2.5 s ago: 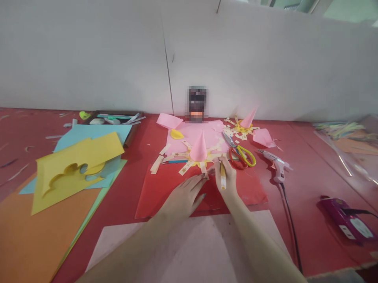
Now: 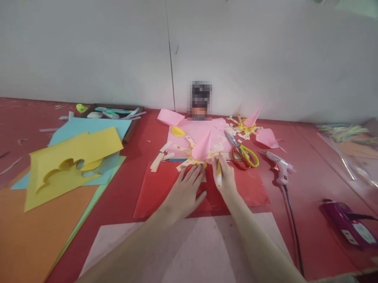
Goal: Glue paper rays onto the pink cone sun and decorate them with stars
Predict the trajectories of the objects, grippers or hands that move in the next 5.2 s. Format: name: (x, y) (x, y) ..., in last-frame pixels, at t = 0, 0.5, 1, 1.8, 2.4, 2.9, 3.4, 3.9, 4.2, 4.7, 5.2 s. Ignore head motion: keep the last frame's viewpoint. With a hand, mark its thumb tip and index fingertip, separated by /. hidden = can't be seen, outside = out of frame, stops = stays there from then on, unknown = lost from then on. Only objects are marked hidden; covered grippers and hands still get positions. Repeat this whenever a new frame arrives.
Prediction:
yellow marker pen with white end: (219, 173) (219, 173) (220, 172) (235, 175) (225, 166) (226, 165) (242, 162) (234, 161) (236, 161) (237, 161) (228, 170)
left hand: (206, 191)/(206, 170) (207, 193)/(213, 180) (209, 194)/(212, 180) (203, 192)/(206, 175) (204, 193)/(206, 180) (204, 193)/(206, 179) (205, 192)/(207, 178) (204, 193)/(207, 178) (205, 193)/(207, 179) (204, 193)/(207, 178) (203, 194)/(207, 182)
right hand: (213, 160)/(211, 162) (214, 161)/(211, 162) (214, 160)/(211, 162) (221, 158)/(213, 161) (211, 159)/(215, 166) (212, 160)/(216, 166) (227, 153)/(228, 158) (220, 155)/(224, 160) (221, 156)/(226, 161) (225, 154)/(229, 160) (213, 159)/(215, 165)

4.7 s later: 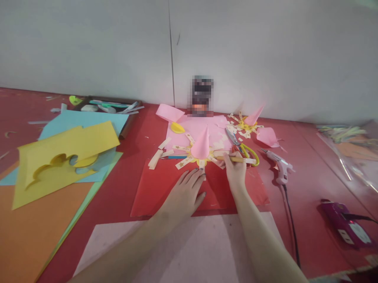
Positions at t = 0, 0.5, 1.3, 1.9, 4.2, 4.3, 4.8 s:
yellow marker pen with white end: (237, 160) (229, 169) (227, 166) (226, 166) stops
left hand: (203, 192)/(206, 177) (202, 193)/(206, 181) (202, 194)/(206, 182) (202, 194)/(206, 182) (203, 193)/(209, 183) (198, 189)/(205, 181) (195, 185)/(201, 175)
right hand: (225, 153)/(229, 159) (214, 158)/(215, 164) (211, 160)/(216, 169) (209, 161)/(215, 170) (221, 158)/(217, 154) stops

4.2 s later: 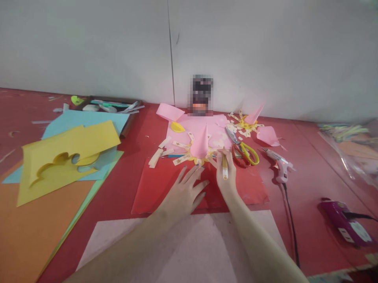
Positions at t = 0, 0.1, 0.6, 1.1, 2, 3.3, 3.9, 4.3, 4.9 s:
yellow marker pen with white end: (224, 166) (224, 166) (224, 167) (231, 170) (226, 164) stops
left hand: (202, 191)/(208, 181) (198, 187)/(205, 179) (195, 183)/(201, 173) (200, 190)/(207, 177) (202, 190)/(207, 180) (201, 190)/(207, 180) (201, 190)/(208, 180) (199, 188)/(206, 182) (191, 181)/(198, 169)
right hand: (221, 156)/(216, 153) (220, 156)/(217, 153) (218, 157)/(215, 155) (220, 155)/(215, 152) (209, 160)/(215, 168) (208, 160)/(214, 168) (210, 159)/(216, 167) (212, 157)/(219, 169) (212, 156)/(217, 168)

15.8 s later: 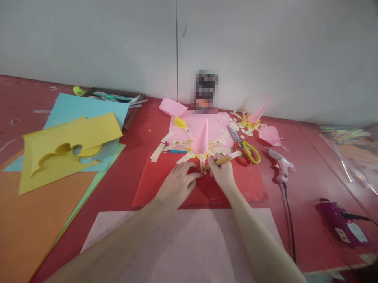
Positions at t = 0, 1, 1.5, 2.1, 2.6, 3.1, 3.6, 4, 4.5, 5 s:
yellow marker pen with white end: (224, 160) (222, 160) (223, 159) (232, 163) (223, 171) (213, 174) (209, 172) (211, 171) (219, 165) (226, 162)
left hand: (193, 178)/(203, 176) (193, 179)/(202, 176) (192, 178)/(202, 176) (190, 175)/(199, 169) (183, 169)/(189, 161) (190, 174)/(198, 167) (194, 177)/(204, 171) (195, 179)/(207, 174) (194, 178)/(204, 172) (197, 181)/(203, 179)
right hand: (209, 158)/(215, 167) (209, 158)/(215, 168) (210, 159)/(217, 167) (214, 154)/(214, 158) (215, 158)/(213, 152) (213, 159)/(210, 156) (214, 163)/(208, 157) (218, 163)/(208, 155) (218, 154)/(217, 150) (211, 155)/(208, 163)

